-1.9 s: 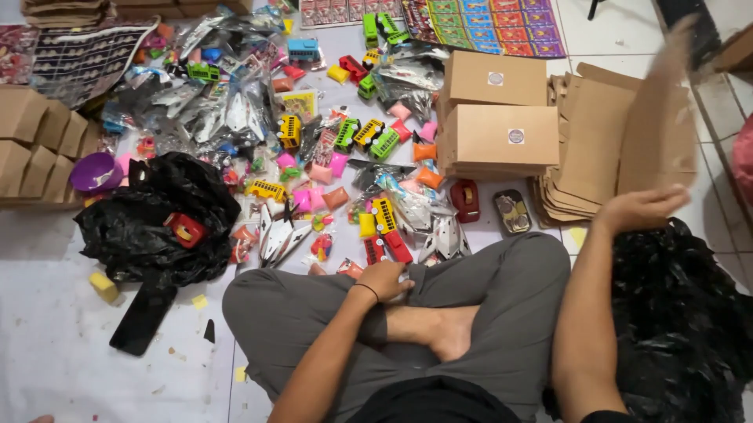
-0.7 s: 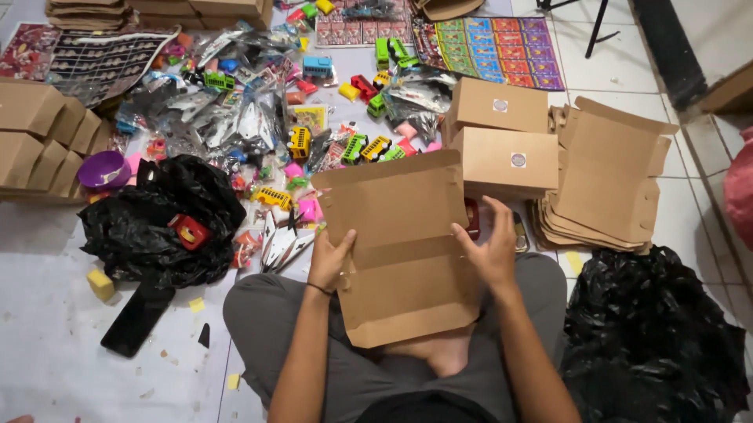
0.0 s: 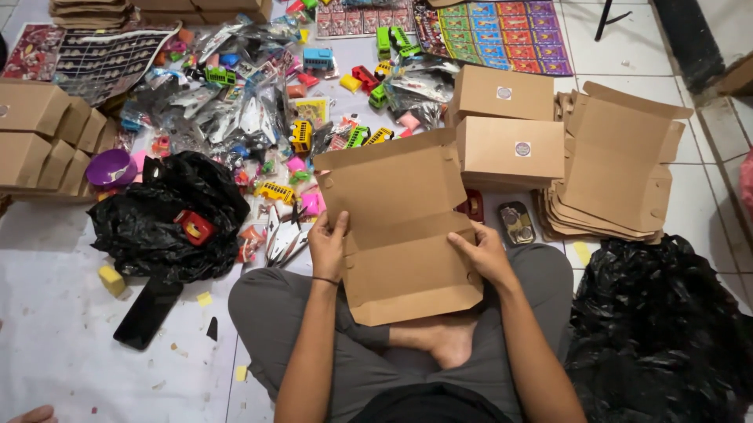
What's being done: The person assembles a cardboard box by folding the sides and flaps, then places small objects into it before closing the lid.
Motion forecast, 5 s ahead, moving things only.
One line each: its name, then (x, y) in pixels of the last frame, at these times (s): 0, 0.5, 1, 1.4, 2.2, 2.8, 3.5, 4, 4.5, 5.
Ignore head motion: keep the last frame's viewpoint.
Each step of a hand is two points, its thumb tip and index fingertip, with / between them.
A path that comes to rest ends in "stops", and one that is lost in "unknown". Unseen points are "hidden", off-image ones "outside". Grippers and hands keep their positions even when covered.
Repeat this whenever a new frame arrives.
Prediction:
brown cardboard folding box: (400, 229) (397, 228) (396, 211) (406, 219) (401, 213) (387, 209) stops
left hand: (347, 212)/(345, 207) (344, 210)/(343, 207) (360, 215)/(341, 202) (370, 236)/(360, 217) (429, 266)/(429, 262) (428, 254)/(423, 251) stops
right hand: (445, 236)/(448, 229) (447, 230)/(449, 228) (446, 229)/(448, 223) (457, 238)/(457, 231) (453, 241)/(453, 234) (441, 250)/(444, 233) (433, 252)/(437, 233) stops

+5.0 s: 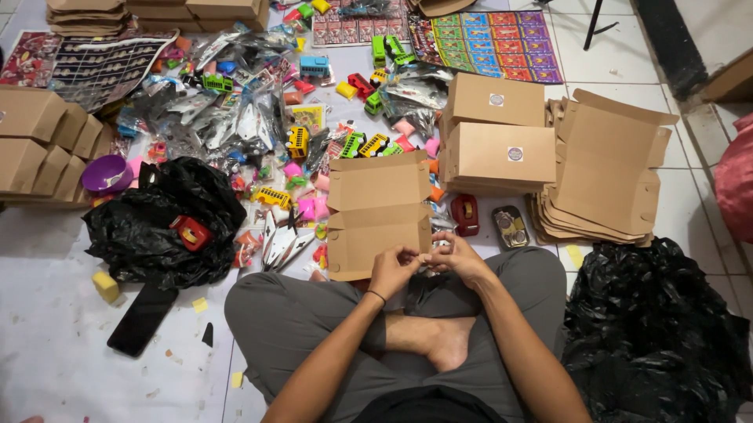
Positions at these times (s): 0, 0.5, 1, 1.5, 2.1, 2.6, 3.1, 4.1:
brown cardboard folding box: (379, 215) (380, 214) (379, 214) (376, 213) (379, 215) (391, 219) stops
left hand: (424, 258)/(418, 254) (426, 257)/(418, 259) (421, 256)/(420, 248) (420, 254)/(419, 246) (420, 261)/(422, 246) (333, 253)/(320, 258) (345, 266)/(332, 257) (345, 264)/(345, 261)
right hand: (426, 259)/(430, 239) (427, 259)/(431, 239) (425, 257)/(431, 238) (426, 255)/(430, 239) (426, 259)/(432, 241) (438, 260)/(442, 246) (444, 259)/(448, 238) (352, 282)/(354, 272)

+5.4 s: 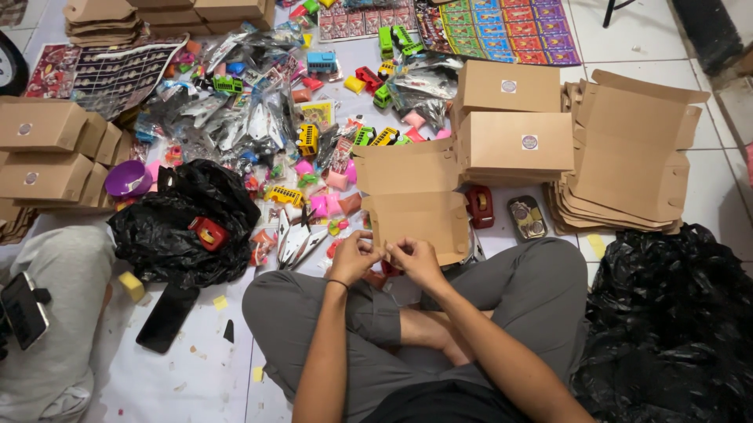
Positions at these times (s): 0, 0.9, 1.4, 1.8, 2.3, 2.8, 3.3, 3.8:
right hand: (386, 248)/(388, 251) (390, 243)/(392, 247) (392, 249)/(391, 249) (387, 250)/(389, 245) (384, 252)/(385, 246) (386, 251)/(389, 246) (386, 255)/(384, 247) (406, 242)/(407, 236)

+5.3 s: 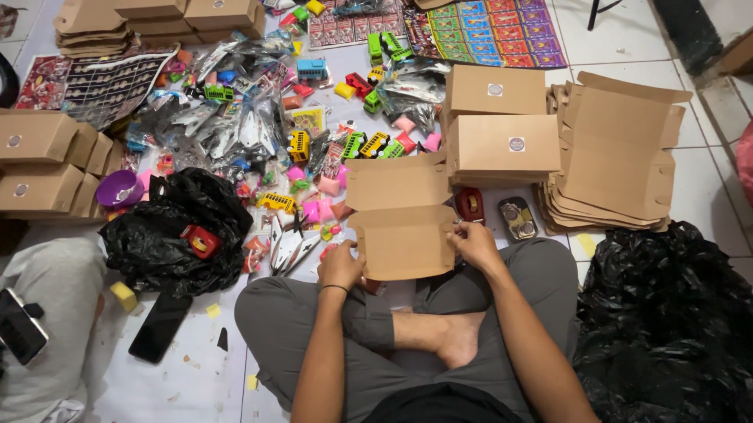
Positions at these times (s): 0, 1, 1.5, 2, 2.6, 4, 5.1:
left hand: (362, 256)/(355, 247) (459, 216)/(458, 210) (460, 213)/(450, 208) (442, 213)/(439, 209) (441, 230)/(438, 227) (436, 228)/(434, 226) (438, 233)/(437, 225)

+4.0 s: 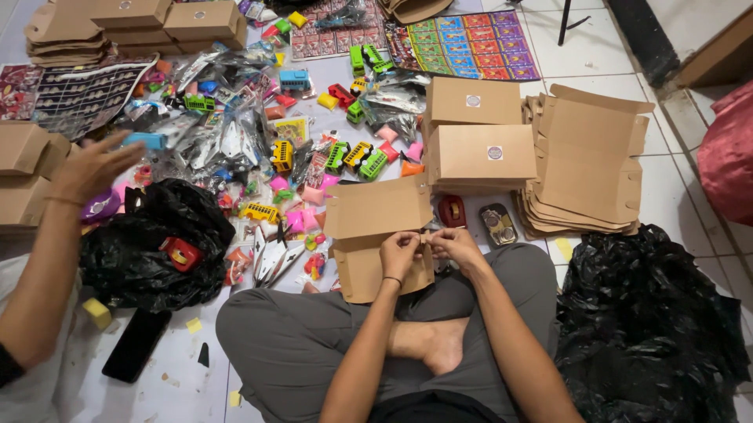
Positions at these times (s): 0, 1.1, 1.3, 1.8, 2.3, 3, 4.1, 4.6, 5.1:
left hand: (418, 237)/(416, 235) (420, 242)/(419, 234) (421, 244)/(419, 238) (328, 239)/(323, 240) (339, 249)/(335, 246) (336, 254)/(332, 240) (344, 243)/(341, 243) stops
right hand: (427, 240)/(428, 240) (423, 239)/(428, 241) (424, 243)/(429, 244) (427, 244)/(432, 247) (421, 238)/(431, 238) (331, 235)/(346, 241) (350, 242)/(352, 241) stops

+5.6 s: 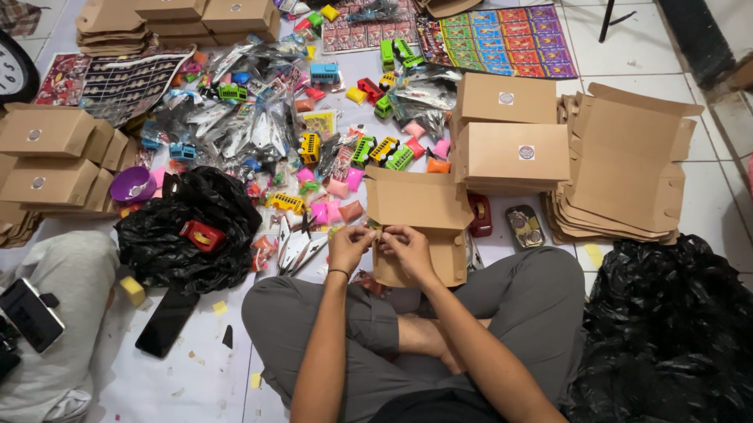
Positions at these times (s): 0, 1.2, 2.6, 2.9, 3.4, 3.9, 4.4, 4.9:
brown cardboard folding box: (419, 226) (418, 227) (408, 236) (406, 236) (404, 234) (409, 234) (408, 235) (409, 242)
left hand: (377, 233)/(371, 231) (384, 241)/(378, 233) (369, 249)/(370, 245) (369, 251)/(369, 246) (368, 254)/(363, 247) (353, 209)/(352, 203) (344, 206)/(352, 207) (349, 207)/(354, 212)
right hand: (384, 234)/(387, 229) (381, 238)/(382, 236) (457, 209)/(463, 201) (457, 216)/(458, 204) (457, 202)/(457, 193) (465, 196)/(462, 191) (466, 197)/(461, 199) (465, 202)/(471, 182)

